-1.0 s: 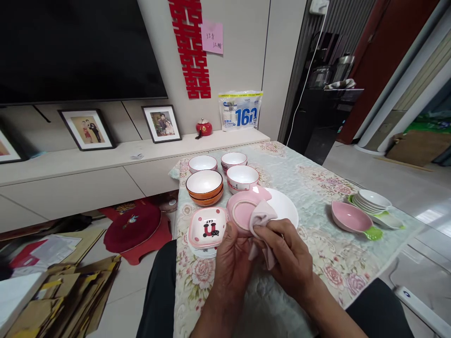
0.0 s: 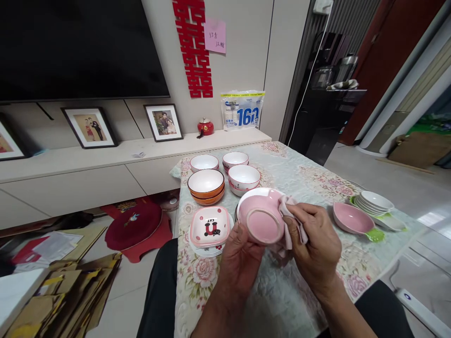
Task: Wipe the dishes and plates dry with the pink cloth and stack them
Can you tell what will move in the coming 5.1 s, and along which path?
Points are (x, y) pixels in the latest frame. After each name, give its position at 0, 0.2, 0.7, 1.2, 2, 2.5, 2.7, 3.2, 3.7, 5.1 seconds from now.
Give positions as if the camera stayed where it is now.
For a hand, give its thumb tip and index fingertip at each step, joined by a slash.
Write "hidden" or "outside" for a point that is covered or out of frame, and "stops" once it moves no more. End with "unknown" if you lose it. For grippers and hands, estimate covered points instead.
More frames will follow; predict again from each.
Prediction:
pink peach-shaped bowl with green leaf handle: (261, 220) (279, 231) (263, 217) (269, 219) (277, 238) (280, 230) (288, 218) (264, 212) (280, 222) (244, 207)
pale pink cloth: (290, 223) (302, 221) (286, 231) (289, 247) (289, 224) (298, 220) (275, 231) (272, 224) (290, 227) (259, 229)
left hand: (246, 221)/(250, 207) (270, 235)/(275, 222) (248, 225)/(247, 209) (261, 235)/(260, 212) (280, 245)/(281, 249) (277, 243)/(280, 241) (278, 243)/(279, 232) (258, 228)/(261, 218) (276, 242)/(278, 241) (228, 214)/(233, 198)
right hand: (290, 217)/(285, 206) (299, 214)/(292, 201) (289, 215)/(287, 210) (296, 209)/(293, 207) (290, 231)/(279, 222) (296, 235)/(285, 219) (286, 246)/(273, 237) (280, 238)/(269, 228) (291, 241)/(280, 230) (265, 235)/(256, 238)

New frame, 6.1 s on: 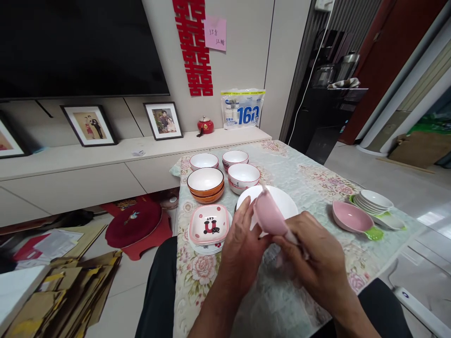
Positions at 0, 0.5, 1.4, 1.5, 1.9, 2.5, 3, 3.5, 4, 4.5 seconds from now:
pink peach-shaped bowl with green leaf handle: (271, 215) (259, 233) (246, 278) (242, 289) (218, 268) outside (326, 250) (358, 211) (355, 216) (355, 217)
pale pink cloth: (292, 244) (306, 258) outside (265, 333) outside (232, 266) stops
left hand: (241, 218)/(249, 197) (228, 213)/(264, 211) (231, 262)/(246, 237) (228, 259)/(244, 237) (191, 252)/(213, 235) (223, 266)/(255, 281) (257, 273)/(268, 274) (262, 282)/(266, 276) (264, 280)/(267, 275) (262, 284)/(266, 278)
right hand: (278, 236)/(274, 239) (307, 225)/(293, 212) (244, 280)/(239, 288) (245, 271)/(240, 276) (250, 274)/(247, 281) (259, 276)/(258, 274) (340, 233)/(345, 238) (381, 212)/(376, 214) (376, 220)/(373, 221) (384, 224)/(388, 224)

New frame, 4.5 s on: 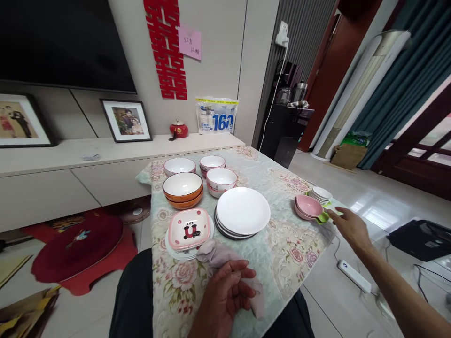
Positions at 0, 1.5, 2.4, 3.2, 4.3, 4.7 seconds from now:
pale pink cloth: (224, 257) (224, 257) (255, 269) (252, 197) (227, 216) (264, 214)
plain white plate: (243, 210) (249, 228) (233, 199) (250, 225) (261, 221) (250, 221)
left hand: (243, 270)/(246, 265) (248, 246)/(251, 235) (236, 216)/(220, 194) (259, 244)/(254, 216) (259, 247)/(253, 220) (254, 242)/(249, 223)
right hand: (326, 209)/(329, 209) (266, 220)/(274, 232) (261, 269)/(257, 277) (247, 205)/(245, 187) (238, 217)/(219, 211) (265, 196)/(262, 190)

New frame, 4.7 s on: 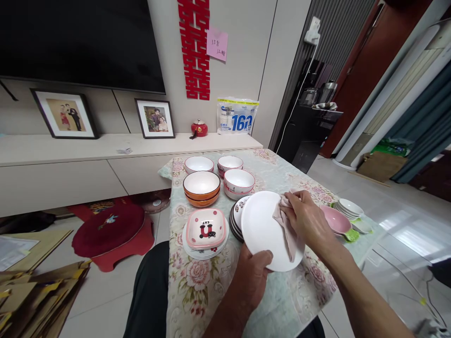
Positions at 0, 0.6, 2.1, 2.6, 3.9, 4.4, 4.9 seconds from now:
pale pink cloth: (285, 223) (247, 208) (280, 226) (297, 221) (243, 215) (270, 203) (274, 213)
plain white plate: (272, 231) (281, 232) (259, 221) (278, 234) (271, 226) (259, 225) (256, 222)
left hand: (276, 255)/(270, 232) (281, 264)/(276, 233) (273, 244)/(258, 217) (266, 237)/(267, 222) (269, 239)/(258, 217) (258, 231)/(242, 213) (244, 225)/(233, 214)
right hand: (287, 205)/(284, 198) (258, 225)/(240, 216) (280, 210)/(281, 197) (287, 205)/(278, 192) (260, 235)/(243, 224) (280, 226)/(267, 209) (291, 231)/(279, 224)

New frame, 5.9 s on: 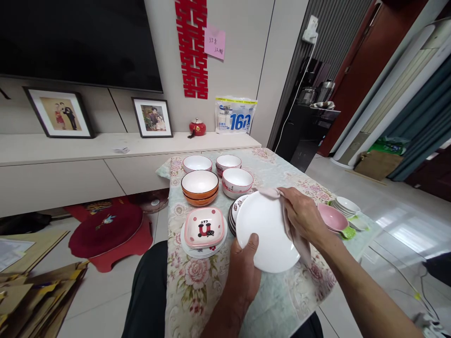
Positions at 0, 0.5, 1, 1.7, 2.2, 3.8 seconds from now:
pale pink cloth: (292, 223) (278, 201) (251, 213) (268, 223) (301, 260) (248, 218)
plain white plate: (268, 231) (265, 228) (263, 224) (264, 226) (279, 210) (275, 234)
left hand: (260, 231)/(253, 217) (258, 229)/(250, 214) (245, 224)/(242, 209) (239, 218)/(252, 209) (243, 222)/(247, 211) (276, 244)/(268, 225)
right hand: (285, 198)/(274, 193) (287, 221)/(279, 200) (260, 251)/(241, 232) (284, 250)/(268, 240) (294, 230)/(296, 225) (250, 229)/(237, 219)

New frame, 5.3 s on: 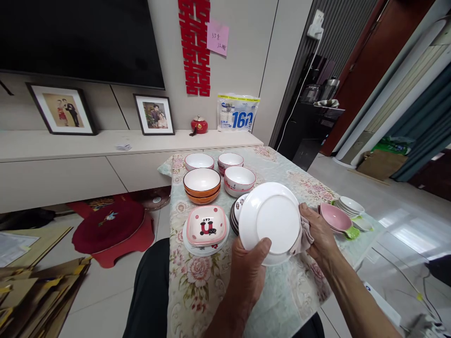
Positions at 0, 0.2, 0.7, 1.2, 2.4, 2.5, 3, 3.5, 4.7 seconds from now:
pale pink cloth: (306, 232) (308, 227) (313, 233) (236, 223) (268, 197) (269, 199) (255, 239) (275, 198) (262, 224)
plain white plate: (271, 223) (274, 224) (283, 243) hidden (262, 227) (261, 225) (253, 217) (265, 227) (267, 226)
left hand: (272, 239)/(261, 213) (274, 240)/(262, 210) (286, 254)/(281, 226) unknown
right hand: (297, 204)/(291, 213) (294, 198)/(294, 205) (278, 201)/(276, 207) (245, 224)/(238, 221) (287, 211)/(279, 199) (288, 215)/(280, 202) (270, 274)/(255, 264) (296, 208)/(288, 203) (274, 258)/(259, 244)

